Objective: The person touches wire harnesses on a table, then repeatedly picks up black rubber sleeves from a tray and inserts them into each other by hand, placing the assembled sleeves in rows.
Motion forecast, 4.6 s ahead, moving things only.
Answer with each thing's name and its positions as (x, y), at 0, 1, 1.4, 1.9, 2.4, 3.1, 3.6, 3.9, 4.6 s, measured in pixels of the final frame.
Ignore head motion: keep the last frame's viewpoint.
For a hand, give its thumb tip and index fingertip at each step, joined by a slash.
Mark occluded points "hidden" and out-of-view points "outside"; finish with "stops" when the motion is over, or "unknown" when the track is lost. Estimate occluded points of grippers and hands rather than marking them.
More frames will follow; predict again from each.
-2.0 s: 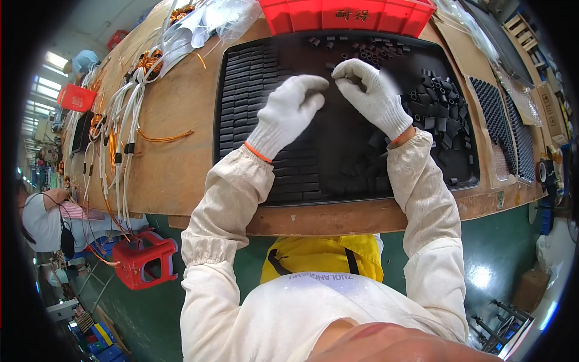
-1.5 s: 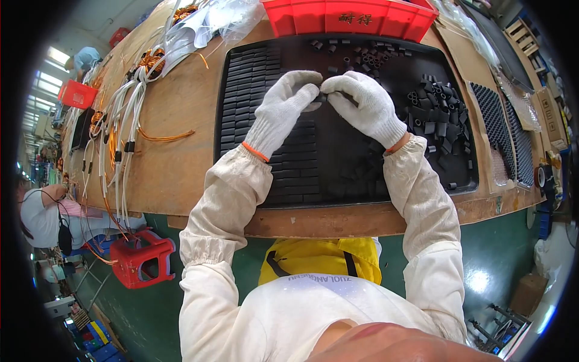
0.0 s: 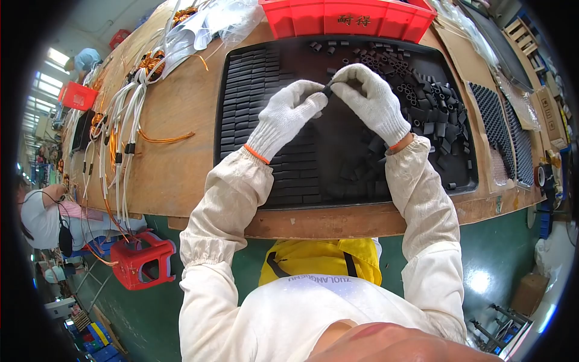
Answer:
flat black rubber sleeve: hidden hidden hidden hidden hidden (331, 107) (319, 90) (314, 91) (314, 95)
left hand: (322, 99)/(321, 93) (291, 111)/(303, 108) (288, 111)/(305, 110) (296, 113)/(314, 115) (334, 185)/(334, 168) (323, 106)/(319, 106) (310, 96)/(314, 84) (305, 95)/(310, 85) (307, 97)/(304, 90)
right hand: (337, 87)/(335, 80) (340, 89)/(333, 86) (340, 90)/(333, 86) (340, 90)/(334, 85) (377, 65)/(372, 61) (365, 86)/(364, 74) (347, 88)/(350, 74) (334, 99)/(338, 86) (326, 97)/(326, 88)

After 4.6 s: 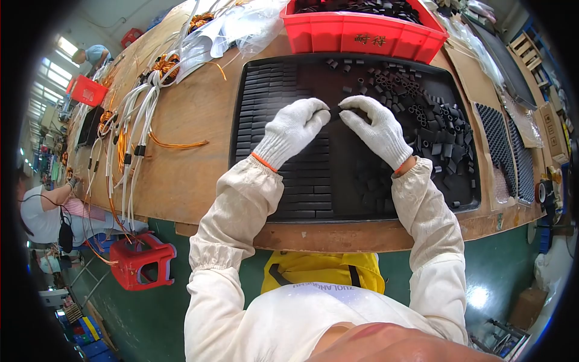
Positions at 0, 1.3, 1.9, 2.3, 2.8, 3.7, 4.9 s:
left hand: (325, 115)/(322, 108) (327, 119)/(330, 110) (328, 120)/(329, 109) (327, 119)/(328, 108) (328, 122)/(329, 111) (303, 124)/(320, 120) (344, 126)/(354, 126)
right hand: (343, 117)/(344, 108) (350, 110)/(346, 92) (345, 114)/(347, 105) (345, 115)/(348, 108) (352, 116)/(343, 112) (377, 94)/(374, 89) (378, 112)/(382, 99)

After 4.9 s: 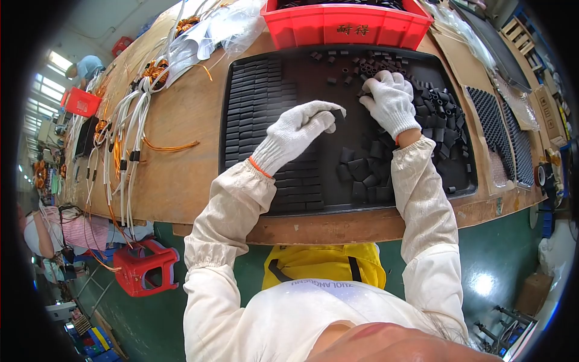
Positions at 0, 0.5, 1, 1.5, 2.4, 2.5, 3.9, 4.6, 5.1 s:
flat black rubber sleeve: (337, 116) (326, 102) (320, 100) (324, 103) (324, 101) (324, 101) hidden hidden hidden
left hand: (327, 116)/(339, 115) (317, 102)/(327, 98) (315, 105)/(316, 89) (323, 112)/(318, 96) (320, 111)/(320, 99) (320, 110)/(320, 99) (322, 137)/(332, 122) (334, 155)/(339, 142) (336, 159)/(345, 147)
right hand: (365, 100)/(368, 88) (359, 101)/(357, 90) (348, 98)/(350, 88) (333, 103)/(328, 97) (335, 97)/(334, 89) (335, 98)/(335, 90) (350, 86)/(345, 80) (363, 91)/(352, 75) (362, 95)/(353, 85)

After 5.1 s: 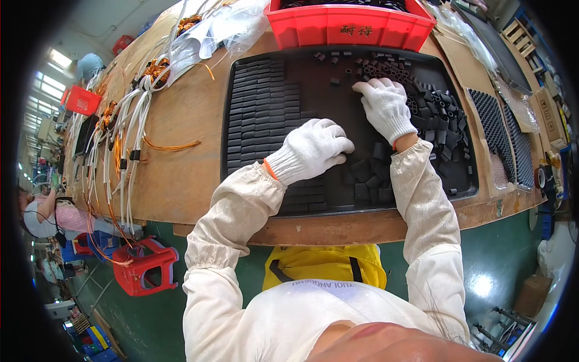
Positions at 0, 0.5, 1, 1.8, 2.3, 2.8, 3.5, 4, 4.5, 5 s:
left hand: (339, 160)/(348, 148) (342, 158)/(348, 146) (315, 101)/(310, 98) (326, 115)/(322, 107) (319, 114)/(315, 105) (318, 115)/(315, 105) (324, 118)/(321, 104) (318, 112)/(320, 104) (322, 109)/(322, 101) (321, 114)/(320, 105)
right hand: (366, 96)/(357, 86) (364, 100)/(359, 91) (341, 105)/(338, 90) (335, 110)/(331, 103) (335, 106)/(340, 88) (338, 105)/(331, 91) (332, 109)/(332, 95) (333, 109)/(333, 98) (334, 108)/(332, 100) (338, 100)/(338, 92)

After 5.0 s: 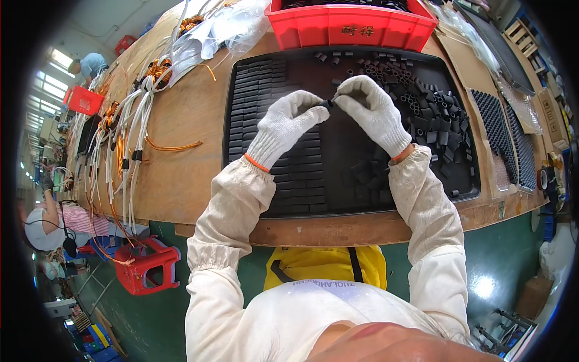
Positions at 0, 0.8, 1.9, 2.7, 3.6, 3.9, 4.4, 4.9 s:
flat black rubber sleeve: (327, 105) (327, 104) (329, 107) (312, 101) hidden hidden hidden hidden
left hand: (322, 115)/(321, 105) (323, 113)/(322, 103) (323, 116)/(320, 105) (307, 107)/(306, 96) (342, 183)/(356, 167) (344, 180)/(353, 166) stops
right hand: (338, 101)/(339, 93) (340, 102)/(331, 92) (338, 102)/(335, 90) (336, 108)/(331, 92) (377, 85)/(377, 78) (374, 90)/(371, 79) (368, 94)/(365, 86) (366, 97)/(360, 88)

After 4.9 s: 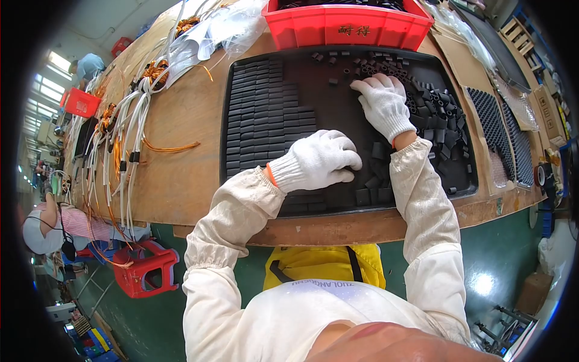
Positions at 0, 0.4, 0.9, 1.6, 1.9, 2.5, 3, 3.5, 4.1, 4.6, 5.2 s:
left hand: (345, 177)/(355, 166) (344, 161)/(346, 155) (326, 114)/(331, 105) (327, 112)/(324, 101) (324, 114)/(323, 104) (325, 120)/(323, 108) (321, 109)/(318, 102) (287, 77)/(284, 69) (290, 81)/(294, 69) (345, 168)/(346, 149) (369, 223)/(377, 190)
right hand: (363, 96)/(356, 87) (361, 94)/(358, 85) (353, 101)/(350, 95) (335, 105)/(331, 96) (343, 93)/(336, 88) (337, 99)/(335, 95) (335, 108)/(331, 96) (337, 103)/(336, 87) (348, 89)/(350, 70) (392, 82)/(392, 65) (407, 228)/(409, 217)

